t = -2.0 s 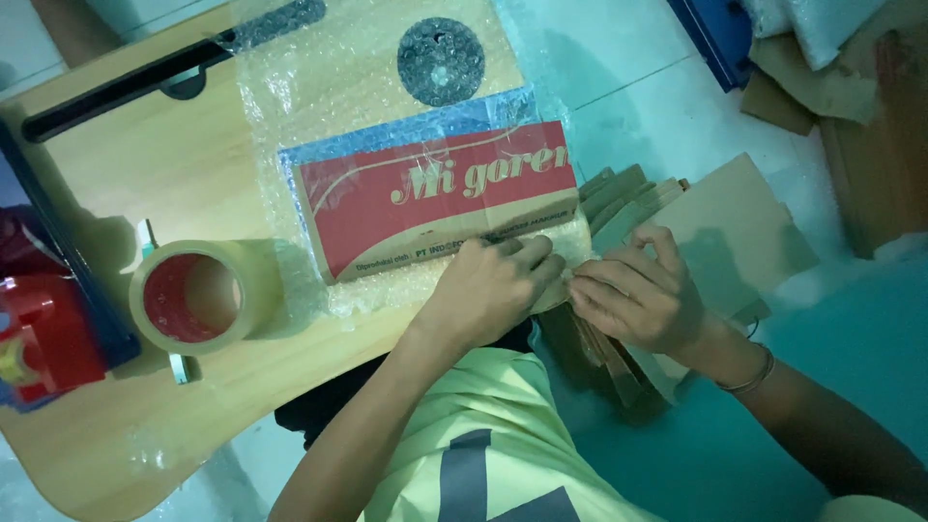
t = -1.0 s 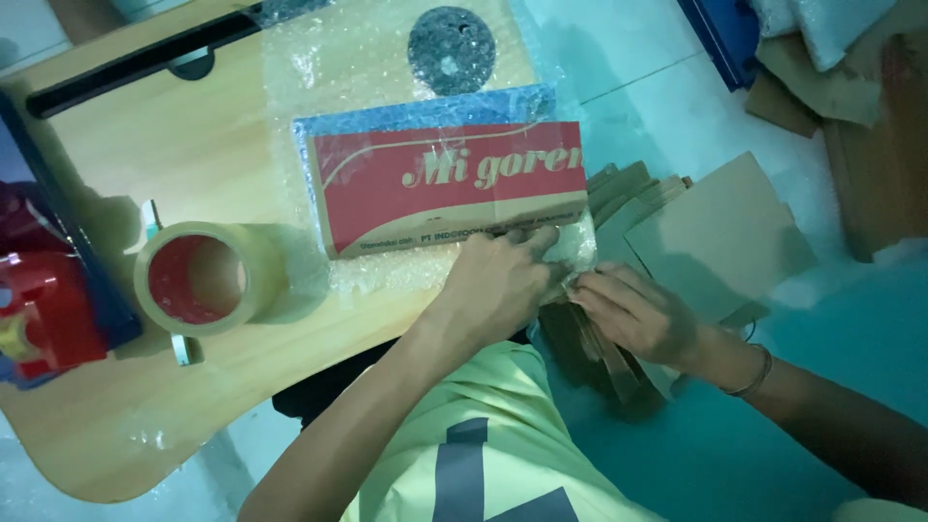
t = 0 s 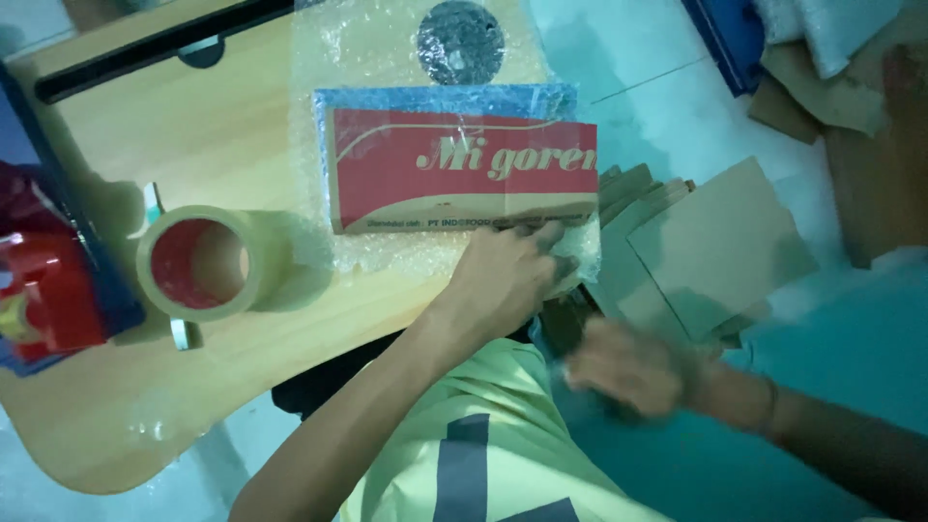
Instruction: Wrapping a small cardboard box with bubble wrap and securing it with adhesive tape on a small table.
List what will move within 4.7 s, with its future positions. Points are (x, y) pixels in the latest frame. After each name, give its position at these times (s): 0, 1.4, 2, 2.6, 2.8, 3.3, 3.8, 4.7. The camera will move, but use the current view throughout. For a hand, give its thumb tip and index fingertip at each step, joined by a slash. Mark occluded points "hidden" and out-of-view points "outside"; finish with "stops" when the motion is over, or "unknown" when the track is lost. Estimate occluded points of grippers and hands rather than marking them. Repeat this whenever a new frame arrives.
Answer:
clear bubble wrap sheet: (439, 130) (447, 118) (409, 128) (404, 109) (409, 112) (401, 119) (407, 122) (400, 125)
left hand: (543, 269)/(557, 259) (544, 270)/(552, 255) (432, 307)/(432, 288) (333, 274)/(323, 273) (328, 272)/(318, 266) (316, 258)/(322, 251) (325, 270)/(339, 264) (333, 259)/(291, 278)
right hand: (591, 386)/(572, 381) (594, 383)/(596, 378) (585, 385)/(584, 380) (342, 280)/(343, 237) (350, 251)/(347, 229) (345, 241)/(350, 234) (330, 249)/(350, 227) (329, 248)/(336, 237)

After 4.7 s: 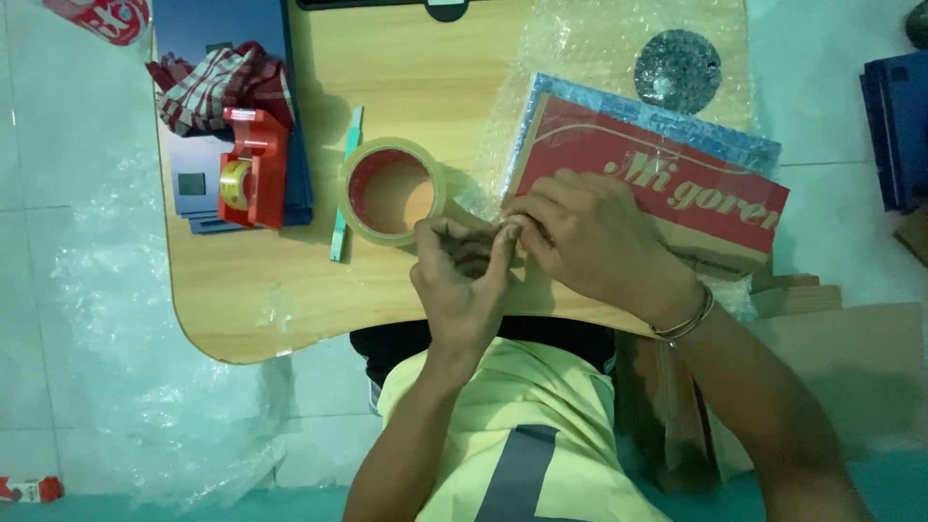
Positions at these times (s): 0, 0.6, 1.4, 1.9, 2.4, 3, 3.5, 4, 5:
clear bubble wrap sheet: (635, 139) (632, 140) (624, 145) (619, 141) (635, 145) (641, 151) (645, 154) (642, 158) (627, 145)
left hand: (510, 230)/(470, 233) (497, 240)/(504, 232) (200, 289)/(209, 302) (264, 327)/(278, 294) (302, 372)/(276, 313) (527, 273)/(548, 244) (564, 254)/(577, 241) (585, 257)/(586, 275) (300, 333)/(293, 303)
right hand: (512, 220)/(516, 213) (508, 223)/(518, 212) (495, 243)/(511, 230) (483, 237)/(497, 227) (573, 284)/(560, 239) (586, 292)/(598, 257) (590, 263)/(600, 258) (586, 259)/(598, 253) (571, 262)/(578, 263)

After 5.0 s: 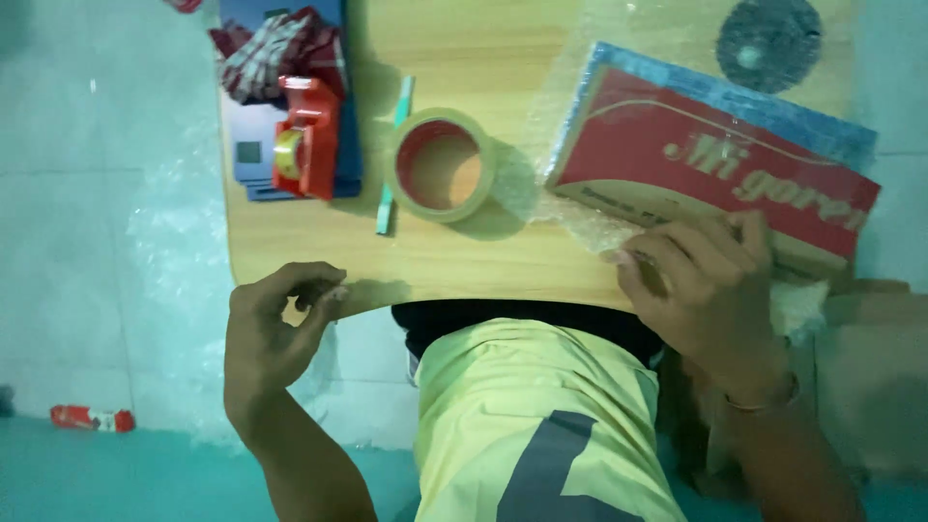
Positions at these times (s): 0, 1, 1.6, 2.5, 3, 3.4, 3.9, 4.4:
clear bubble wrap sheet: (708, 116) (730, 137) (708, 139) (684, 140) (680, 143) (693, 129) (698, 137) (684, 136)
Mi goreng cardboard package with blue backing: (713, 165) (713, 165) (713, 165) (666, 242) (666, 235) stops
left hand: (347, 300)/(341, 270) (507, 296)/(506, 272) (604, 292)/(622, 274) (597, 327)/(597, 305) (809, 240)/(844, 230) (844, 170)/(844, 167) (845, 169)/(857, 166) (855, 319)/(921, 263)
right hand: (629, 245)/(638, 247) (751, 344)/(807, 302) (791, 341)/(802, 320) (858, 196)/(839, 181) (899, 185)/(886, 179) (898, 192)/(882, 190) (916, 185)/(902, 180) (910, 347)/outside

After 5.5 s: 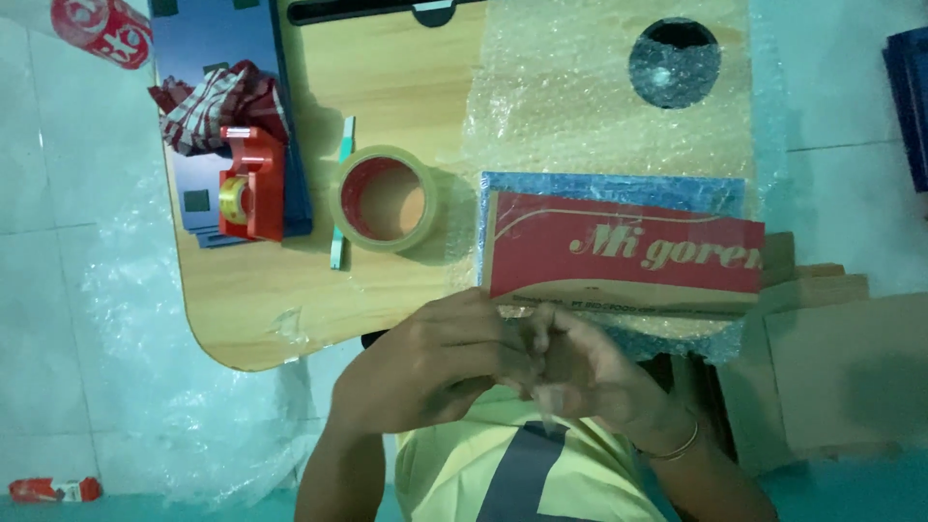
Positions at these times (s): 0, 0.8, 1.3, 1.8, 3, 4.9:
left hand: (495, 387)/(512, 384) (285, 334)/(252, 336) (357, 236)/(352, 216) (408, 153)/(440, 122) (437, 173)/(443, 158) (272, 346)/(268, 319)
right hand: (560, 398)/(536, 344) (504, 152)/(512, 120) (479, 152)/(477, 145) (512, 144)/(479, 132) (504, 147)/(480, 132) (693, 67)/(691, 54)

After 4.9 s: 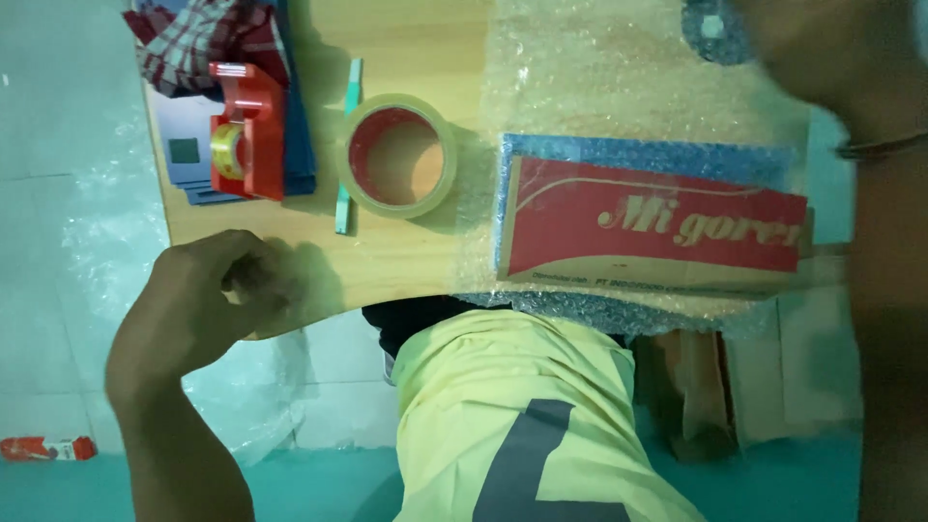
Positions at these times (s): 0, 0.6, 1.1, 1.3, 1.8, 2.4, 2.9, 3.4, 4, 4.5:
clear bubble wrap sheet: (645, 138) (630, 119) (643, 119) (637, 130) (643, 125) (657, 116) (645, 120) (639, 113) (639, 109) (646, 116)
left hand: (273, 302)/(268, 273) (276, 284)/(278, 259) (440, 274)/(429, 229) (489, 91)/(486, 66) (458, 35)/(463, 15) (455, 26)/(455, 24) (475, 3)/(461, 22) outside/(431, 11) (284, 199)/(278, 184) (310, 328)/(311, 314)
right hand: (758, 16)/outside outside outside outside outside (494, 1)/(496, 6) (493, 2)/outside (496, 16)/(491, 6) (500, 3)/outside (510, 18)/(509, 8)

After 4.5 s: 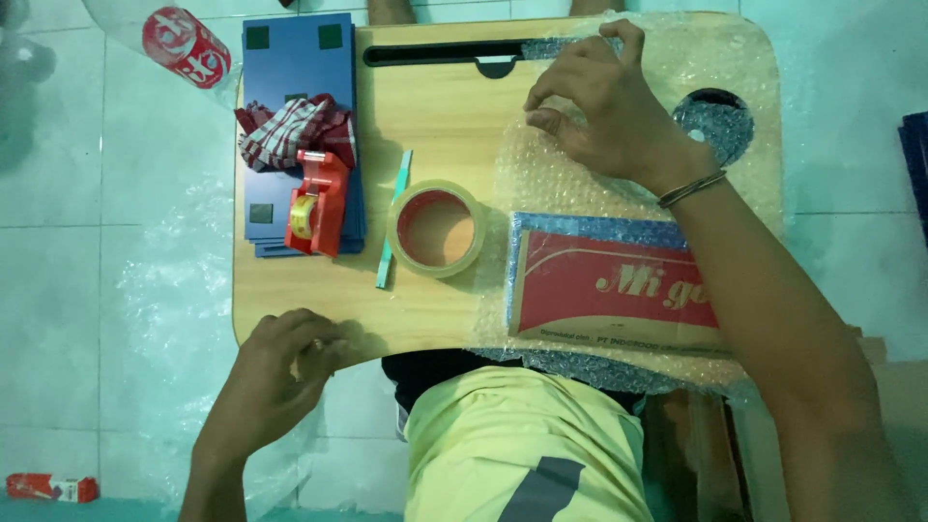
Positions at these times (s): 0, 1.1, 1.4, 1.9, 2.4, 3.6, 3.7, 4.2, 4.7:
clear bubble wrap sheet: (645, 196) (645, 200) (629, 200) (640, 202) (649, 200) (656, 209) (655, 210) (660, 204) (664, 211)
left hand: (343, 359)/(345, 347) (336, 334)/(342, 319) (308, 330)/(345, 306) (464, 262)/(469, 251) outside outside outside (769, 9)/outside (765, 18)/(755, 4)
right hand: (537, 117)/(538, 110) (549, 81)/(541, 23) outside outside outside outside outside outside (775, 12)/outside

